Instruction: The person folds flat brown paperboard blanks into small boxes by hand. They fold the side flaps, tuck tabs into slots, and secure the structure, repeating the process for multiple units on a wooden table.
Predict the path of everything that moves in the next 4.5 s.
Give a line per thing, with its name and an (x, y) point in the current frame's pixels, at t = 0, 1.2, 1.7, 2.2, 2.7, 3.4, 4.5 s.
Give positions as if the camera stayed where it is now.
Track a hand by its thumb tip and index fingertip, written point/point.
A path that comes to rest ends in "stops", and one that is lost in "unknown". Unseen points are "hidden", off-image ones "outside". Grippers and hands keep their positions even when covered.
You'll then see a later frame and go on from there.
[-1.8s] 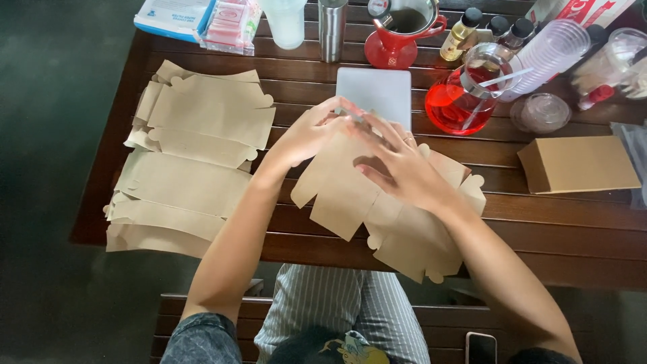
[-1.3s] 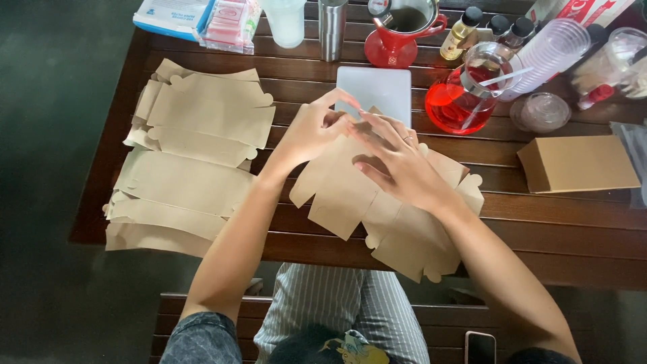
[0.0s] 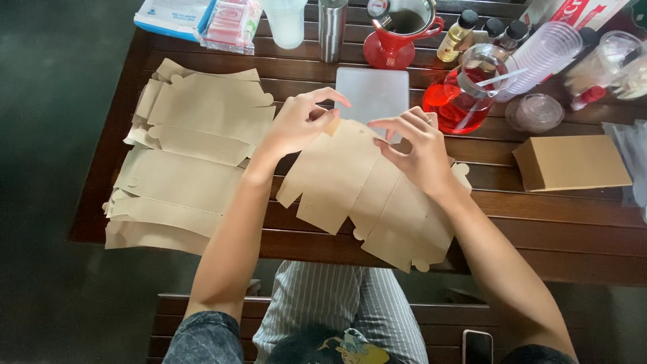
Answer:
brown paperboard box blank: (374, 192) (376, 205) (376, 205) (376, 202) (377, 201) (370, 193) (358, 203)
left hand: (335, 115)/(350, 105) (355, 136)/(367, 125) (351, 139)/(367, 130) (356, 138)/(372, 121) (343, 135)/(366, 117) (326, 148)/(335, 142) (351, 156)/(357, 169)
right hand: (377, 141)/(371, 127) (360, 157)/(358, 147) (355, 159)/(355, 153) (361, 148)/(375, 150) (370, 149)/(380, 152) (384, 150)/(385, 145) (352, 159)/(359, 170)

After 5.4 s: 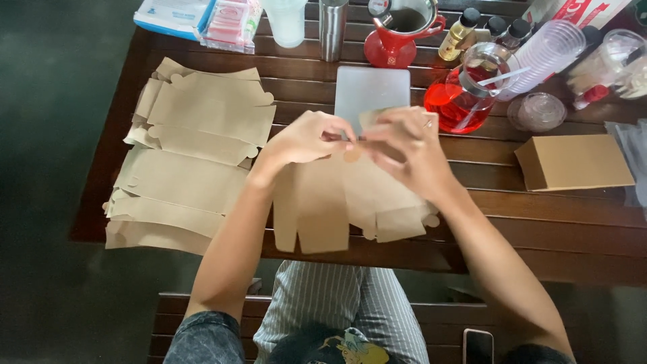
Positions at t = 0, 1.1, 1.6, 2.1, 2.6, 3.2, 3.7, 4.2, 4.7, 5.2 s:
brown paperboard box blank: (352, 187) (342, 180) (343, 177) (344, 181) (342, 178) (341, 172) (344, 172) (342, 171) (346, 174) (366, 146)
left hand: (346, 147)/(353, 146) (358, 130)/(354, 141) (361, 139)/(363, 135) (366, 147)/(368, 145) (360, 142)/(363, 143) (366, 134)/(369, 131) (360, 127)/(368, 125) (363, 128)/(369, 127) (365, 133)/(370, 130) (351, 102)/(357, 97)
right hand: (368, 152)/(366, 138) (393, 139)/(390, 143) (382, 145)/(385, 134) (385, 141)/(393, 140) (392, 140)/(402, 142) (404, 131)/(402, 106) (405, 132)/(401, 124) (407, 123)/(403, 111) (414, 118)/(406, 113) (471, 85)/(436, 83)

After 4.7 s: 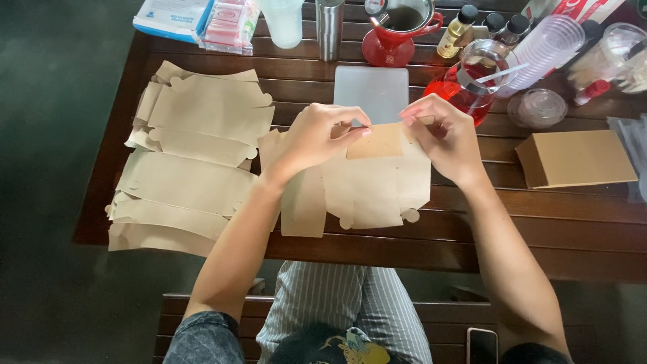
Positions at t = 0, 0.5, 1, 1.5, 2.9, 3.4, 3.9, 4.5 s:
brown paperboard box blank: (344, 174) (363, 146) (380, 124) (386, 164) (405, 166) (405, 169) stops
left hand: (362, 133)/(367, 130) (347, 103)/(353, 97) (339, 105)/(339, 97) (316, 74)/(346, 94) (348, 122)/(359, 109) (351, 122)/(351, 116) (341, 110)/(344, 115) (351, 113)/(351, 115)
right hand: (411, 117)/(403, 112) (467, 83)/(432, 82) (414, 115)/(433, 71) (404, 129)/(410, 102) (411, 125)/(401, 103) (405, 128)/(393, 109) (406, 129)/(394, 112) (404, 128)/(395, 120)

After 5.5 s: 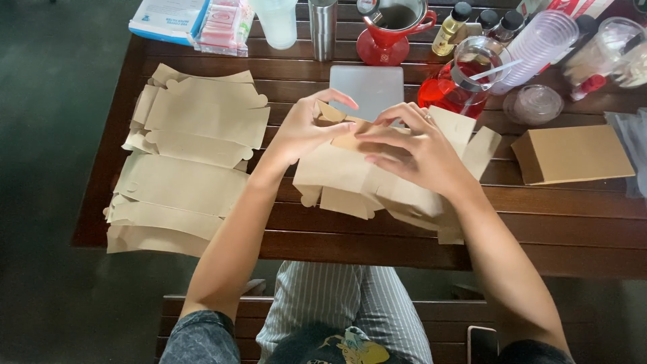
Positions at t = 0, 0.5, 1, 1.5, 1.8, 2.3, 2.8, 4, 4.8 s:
brown paperboard box blank: (394, 177) (391, 180) (385, 181) (382, 177) (376, 182) (372, 184) (371, 182) (370, 179) (350, 171)
left hand: (351, 133)/(355, 110) (356, 142)/(358, 132) (347, 140)/(349, 126) (329, 120)/(329, 90) (361, 128)/(364, 119) (360, 142)/(363, 138) (358, 139)/(355, 139) (352, 136)/(351, 136) (342, 127)/(341, 123)
right hand: (368, 155)/(362, 143) (372, 138)/(376, 137) (380, 135)/(380, 135) (379, 133)/(390, 127) (372, 136)/(374, 146) (365, 149)/(368, 151) (367, 147)/(366, 144) (385, 135)/(377, 123) (386, 126)/(381, 124)

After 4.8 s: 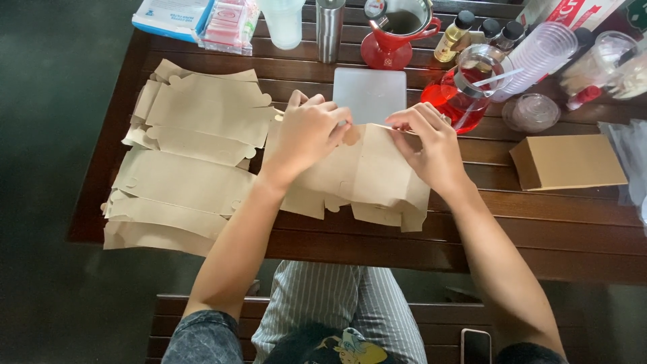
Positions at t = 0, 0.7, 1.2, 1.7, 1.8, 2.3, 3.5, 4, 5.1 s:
brown paperboard box blank: (352, 172) (344, 172) (346, 175) (344, 176) (343, 175) (343, 175) (343, 159) (343, 159) (370, 114)
left hand: (345, 128)/(344, 125) (364, 132)/(369, 127) (370, 134)/(372, 134) (370, 135)/(370, 136) (371, 136)/(371, 136) (369, 134)/(367, 137) (355, 107)/(359, 116) (356, 105)/(360, 114) (322, 72)/(325, 86)
right hand: (389, 128)/(385, 126) (393, 127)/(388, 136) (378, 146)/(382, 144) (383, 132)/(384, 131) (384, 131)/(384, 132) (389, 129)/(394, 132) (413, 114)/(413, 110) (414, 109)/(417, 103) (473, 94)/(458, 76)

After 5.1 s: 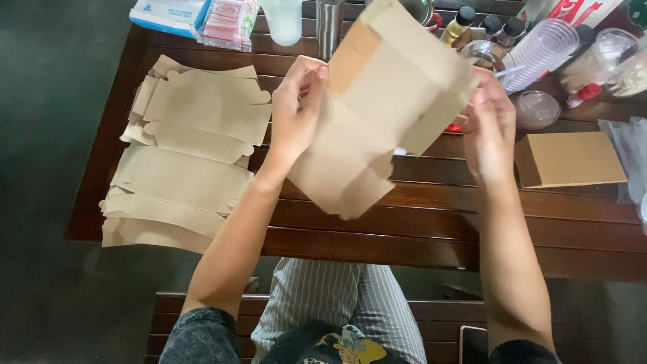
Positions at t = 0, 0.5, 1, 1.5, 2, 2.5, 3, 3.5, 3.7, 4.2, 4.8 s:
brown paperboard box blank: (372, 111) (365, 155) (365, 135) (367, 121) (351, 89) (381, 86) (378, 106) (392, 85) (392, 92) (434, 78) (440, 76)
left hand: (323, 69)/(327, 83) (364, 119)/(351, 72) (319, 72)/(311, 57) (308, 61)/(298, 77) (264, 52)/(266, 40) (296, 60)/(274, 72) (334, 95)/(337, 73) (358, 99)/(341, 65) (358, 102)/(350, 63) (387, 144)/(375, 109) (402, 153)/(399, 144)
right hand: (476, 92)/(461, 73) (427, 110)/(412, 99) (425, 104)/(433, 79) (438, 95)/(462, 81) (398, 126)/(404, 118) (438, 102)/(460, 104) (444, 106)/(437, 109) (396, 130)/(413, 131) (385, 143)/(402, 107) (405, 134)/(438, 92) (420, 152)/(458, 103)

